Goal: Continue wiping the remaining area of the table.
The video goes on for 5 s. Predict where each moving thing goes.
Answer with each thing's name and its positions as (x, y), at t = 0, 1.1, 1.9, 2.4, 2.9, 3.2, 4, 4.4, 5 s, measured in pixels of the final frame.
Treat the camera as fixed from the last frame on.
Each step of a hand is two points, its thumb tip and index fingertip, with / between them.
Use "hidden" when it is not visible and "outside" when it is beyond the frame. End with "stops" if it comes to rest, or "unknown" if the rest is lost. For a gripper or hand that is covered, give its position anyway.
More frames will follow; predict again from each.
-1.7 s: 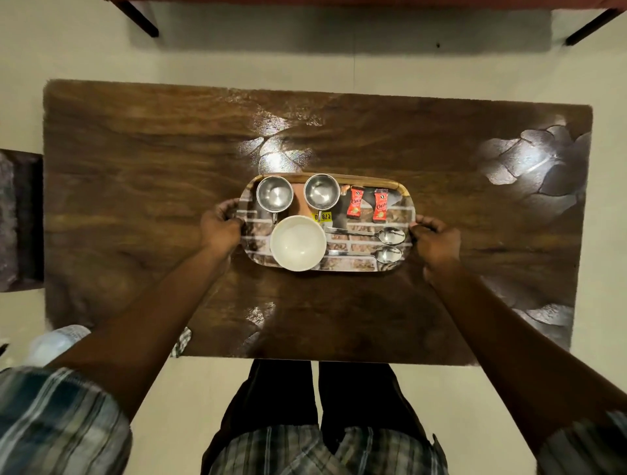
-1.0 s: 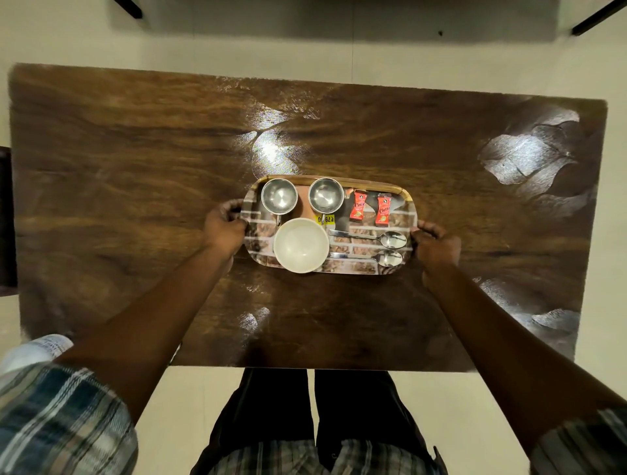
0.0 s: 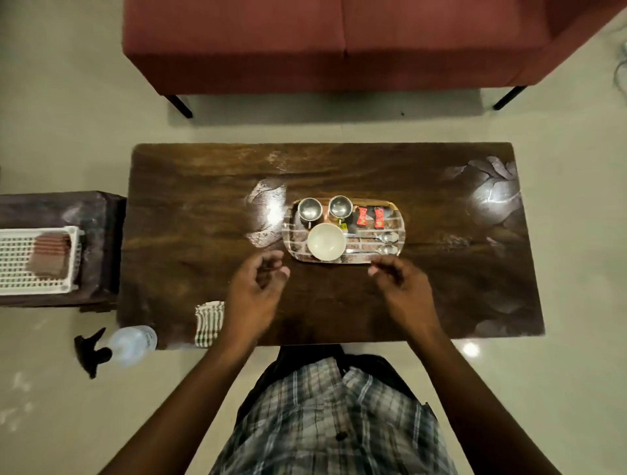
white spray bottle with black trigger: (120, 348) (120, 348) (143, 292) (156, 262) (159, 247) (145, 248) (133, 263) (140, 279) (135, 308)
green and white checked cloth: (209, 324) (209, 324) (213, 322) (234, 206) (229, 164) (153, 169) (129, 170) (206, 168) (202, 204)
left hand: (284, 270)/(282, 255) outside unknown
right hand: (373, 270)/(371, 259) (159, 372)/(157, 349) (218, 347)/(207, 320) (232, 221)/(235, 198) (217, 172)/(223, 153) (151, 183)/(142, 163) (132, 179)/(113, 167) (197, 182)/(201, 163) (187, 221)/(198, 201)

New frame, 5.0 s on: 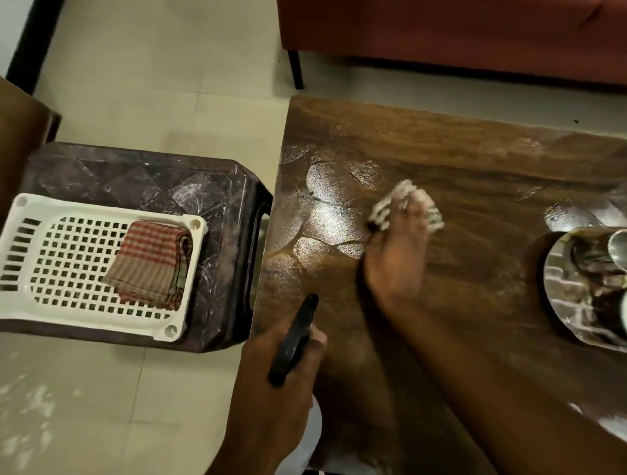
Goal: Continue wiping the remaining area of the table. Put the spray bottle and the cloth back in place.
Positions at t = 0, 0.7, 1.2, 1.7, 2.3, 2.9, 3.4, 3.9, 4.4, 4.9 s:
white spray bottle with black trigger: (294, 392) (271, 416) (294, 455) outside outside outside outside outside outside hidden
green and white checked cloth: (406, 208) (280, 225) (419, 250) (460, 333) outside (405, 443) (268, 364) outside outside hidden
left hand: (325, 332)/(318, 348) (295, 367)/(296, 375) (325, 406)/(322, 396) outside outside outside outside outside outside unknown
right hand: (380, 234)/(396, 201) (297, 266)/(264, 237) (388, 283)/(391, 239) (437, 369)/(441, 321) outside/(451, 458) (385, 473)/(385, 412) (276, 382)/(266, 331) outside outside unknown

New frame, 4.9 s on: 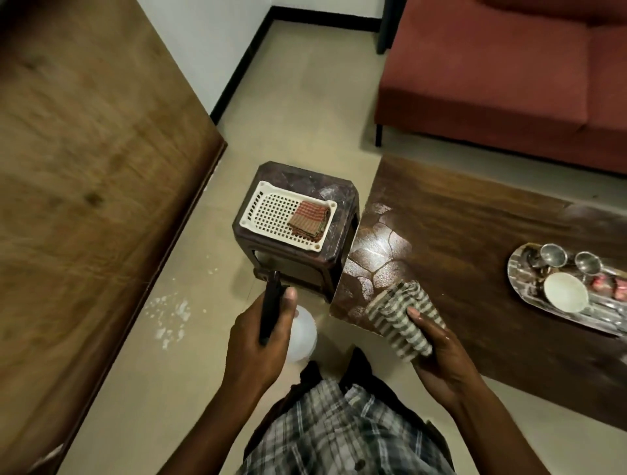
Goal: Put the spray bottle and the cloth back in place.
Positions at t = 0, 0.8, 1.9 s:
white spray bottle with black trigger: (287, 323) (165, 246) (260, 191)
green and white checked cloth: (406, 318) (298, 256) (305, 215)
left hand: (285, 294)/(295, 308) (179, 225)/(177, 231) (265, 193)/(264, 191)
right hand: (409, 314)/(396, 302) (300, 255)/(305, 241) (307, 214)/(314, 208)

